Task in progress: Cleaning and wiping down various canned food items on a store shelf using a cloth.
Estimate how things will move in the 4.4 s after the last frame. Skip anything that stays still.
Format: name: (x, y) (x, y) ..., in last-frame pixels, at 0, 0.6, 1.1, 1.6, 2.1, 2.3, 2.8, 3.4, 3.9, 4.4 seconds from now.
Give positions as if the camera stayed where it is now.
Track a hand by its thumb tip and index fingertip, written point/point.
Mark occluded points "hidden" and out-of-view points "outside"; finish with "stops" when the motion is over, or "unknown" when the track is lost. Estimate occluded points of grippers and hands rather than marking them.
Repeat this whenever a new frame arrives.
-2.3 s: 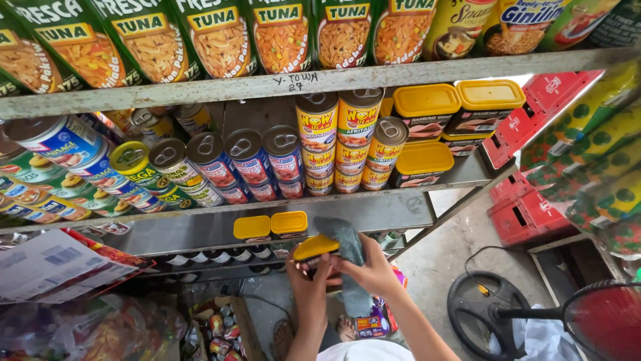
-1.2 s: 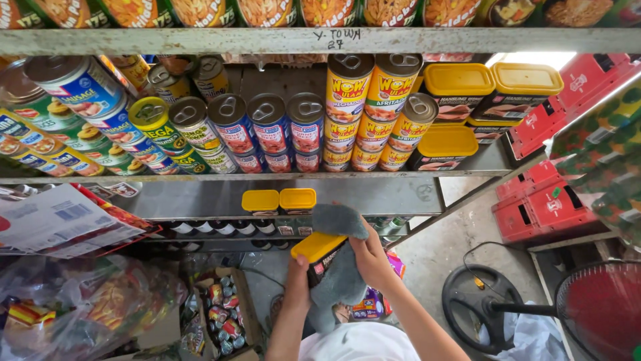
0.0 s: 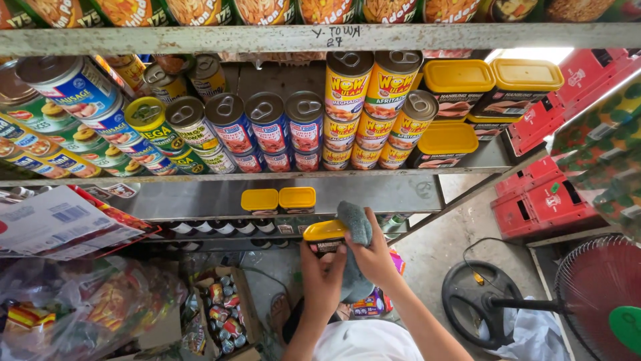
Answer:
grey-blue cloth: (356, 246) (348, 248) (347, 271) (346, 275) (323, 249) (322, 235) (330, 247) (374, 261) (341, 237) (311, 252)
black rectangular meat can with yellow lid: (327, 242) (326, 243) (329, 256) (327, 255) (301, 248) (303, 246) (304, 235) (311, 239) stops
left hand: (339, 247)/(326, 233) (349, 252)/(324, 229) (332, 269)/(338, 246) (332, 269)/(340, 242) (273, 237)/(291, 240) (273, 229)/(300, 218) (272, 225)/(303, 212) (266, 229)/(314, 215) (278, 233)/(315, 220) (277, 237)/(303, 225)
right hand: (348, 236)/(368, 208) (349, 233)/(344, 224) (353, 241)/(357, 233) (351, 224)/(367, 213) (326, 261)/(321, 232) (323, 255)/(329, 219) (344, 261)/(330, 251) (382, 226)/(378, 221) (345, 253)/(345, 226) (325, 274)/(307, 255)

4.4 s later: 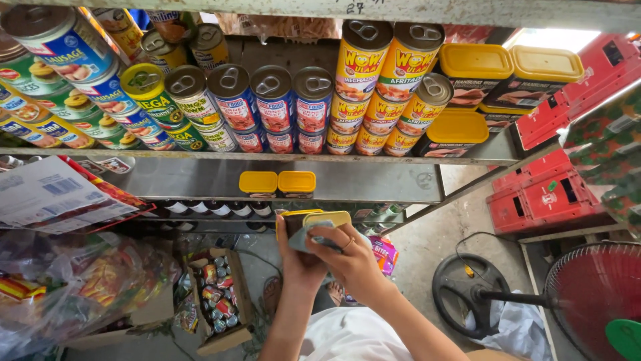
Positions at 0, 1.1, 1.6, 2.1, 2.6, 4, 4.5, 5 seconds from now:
grey-blue cloth: (312, 238) (354, 241) (327, 232) (352, 261) (319, 250) (280, 225) (298, 190) (318, 197)
black rectangular meat can with yellow lid: (312, 227) (318, 238) (315, 235) (320, 245) (322, 234) (267, 226) (287, 235) (299, 229)
left hand: (277, 222)/(304, 211) (280, 227)/(318, 219) (281, 226)/(317, 218) (295, 229)/(310, 225) (350, 280)/(331, 239) (288, 254)/(272, 219) (296, 259)/(275, 213) (281, 232)/(278, 220)
right hand: (325, 261)/(309, 241) (356, 226)/(357, 215) (332, 251)/(324, 239) (352, 227)/(345, 216) (321, 284)/(302, 267) (299, 247)/(294, 209) (333, 204)/(324, 198) (319, 216)/(323, 202)

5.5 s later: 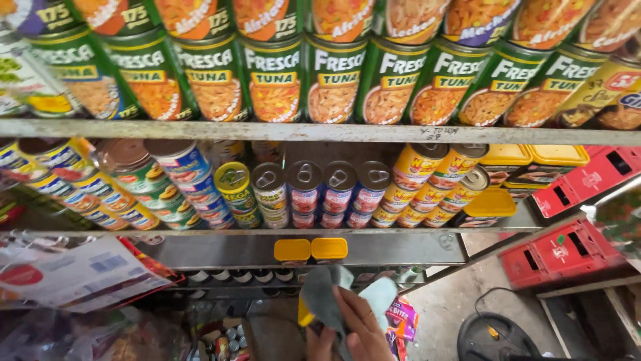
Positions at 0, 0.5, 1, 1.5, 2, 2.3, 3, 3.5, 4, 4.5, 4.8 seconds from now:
grey-blue cloth: (325, 296) (345, 269) (359, 287) (368, 332) (351, 310) (363, 314) (356, 295) (358, 309) (349, 297) (362, 296) (372, 285)
black rectangular meat can with yellow lid: (312, 309) (334, 306) (336, 300) (341, 313) (328, 307) (337, 319) (326, 308) (328, 307) (322, 304) (332, 322) (335, 327)
left hand: (335, 323)/(327, 294) (319, 306)/(327, 293) (345, 310)/(329, 285) (342, 319)/(319, 297) (341, 332)/(330, 305) (329, 339)/(329, 310) (321, 316)/(313, 295) (325, 313)/(306, 299) (355, 331)/(315, 290) (349, 347)/(338, 306) outside/(330, 293)
right hand: (351, 328)/(345, 289) (359, 281)/(349, 268) (368, 283)/(366, 263) (384, 285)/(368, 278) (353, 310)/(370, 274) (371, 294)/(367, 275) (349, 286)/(350, 276) (365, 277)/(353, 283) (350, 287)/(349, 289) (359, 283)/(362, 262) (376, 271)/(373, 264)

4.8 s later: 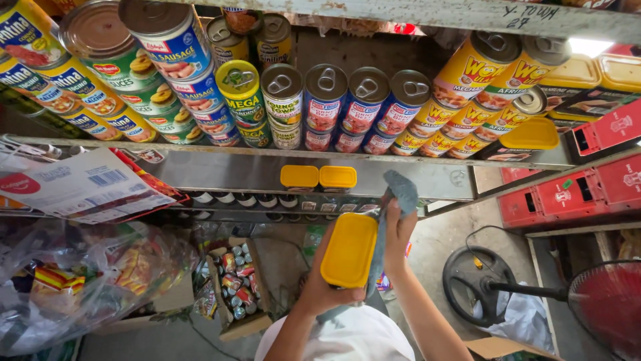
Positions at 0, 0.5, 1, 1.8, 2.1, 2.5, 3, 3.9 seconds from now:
grey-blue cloth: (389, 216) (403, 208) (325, 264) (348, 214) (342, 208) (317, 244) (314, 285) (366, 258)
black rectangular meat can with yellow lid: (350, 254) (348, 245) (329, 229) (360, 269) (322, 248) (316, 240) (328, 245) (330, 249)
left hand: (362, 292)/(344, 221) (377, 277)/(341, 211) (363, 264)/(319, 212) (386, 309)/(355, 231) (314, 277)/(318, 240) (293, 243)/(312, 231) (282, 229)/(330, 219) (299, 234)/(328, 227)
right hand: (395, 202)/(391, 195) (416, 216)/(405, 190) (351, 266)/(338, 246) (371, 214)/(362, 217) (358, 221)/(348, 220) (332, 268)/(330, 253) (336, 285)/(327, 277) (381, 245)/(365, 229)

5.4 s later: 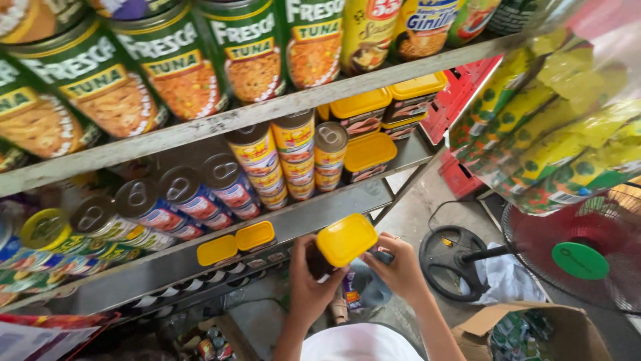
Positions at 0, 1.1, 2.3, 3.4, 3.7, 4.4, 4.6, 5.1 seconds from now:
grey-blue cloth: (371, 281) (424, 195) (417, 164) (323, 242) (271, 297) (238, 261) (237, 266) (241, 283)
black rectangular meat can with yellow lid: (343, 247) (426, 153) (416, 131) (407, 144) stops
black rectangular meat can with yellow lid: (217, 252) (217, 252) (217, 252) (217, 252) (217, 252) (216, 261) (215, 261) (197, 292)
left hand: (348, 266)/(323, 241) (410, 178)/(395, 154) (410, 185)/(395, 153) (319, 241)/(312, 233) (266, 296)/(261, 290) (225, 262)/(205, 250) (234, 262)/(212, 246) (225, 287)/(203, 284)
right hand: (364, 257)/(363, 244) (432, 166)/(440, 151) (413, 169)/(432, 138) (328, 252)/(323, 225) (278, 298)/(266, 277) (251, 264)/(237, 246) (250, 265)/(230, 250) (254, 287)/(237, 268)

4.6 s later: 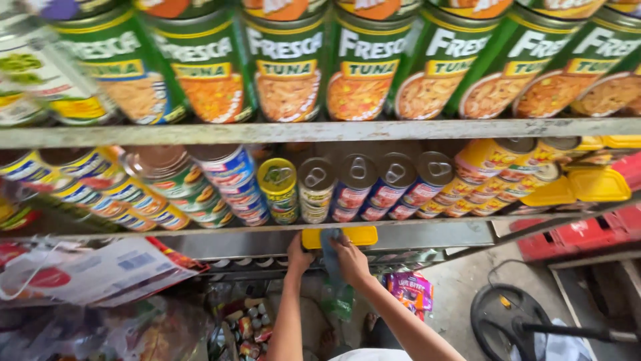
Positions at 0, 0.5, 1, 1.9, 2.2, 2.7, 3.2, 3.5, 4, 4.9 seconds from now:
grey-blue cloth: (332, 253) (340, 270) (335, 317) (350, 350) (356, 358) (383, 325) (383, 343) (394, 343) (384, 302) (434, 281)
black rectangular meat can with yellow lid: (316, 241) (314, 265) (356, 305) hidden hidden outside (410, 359) (419, 356) outside (450, 318)
left hand: (321, 248)/(305, 226) (322, 269)/(302, 259) (356, 329)/(334, 297) unknown
right hand: (344, 256)/(329, 236) (350, 279)/(341, 255) (340, 321)/(329, 298) (361, 355)/(345, 338) outside/(361, 351) (380, 335)/(391, 316) outside/(375, 353) outside/(394, 353) (399, 318)/(384, 307) (456, 278)/(430, 272)

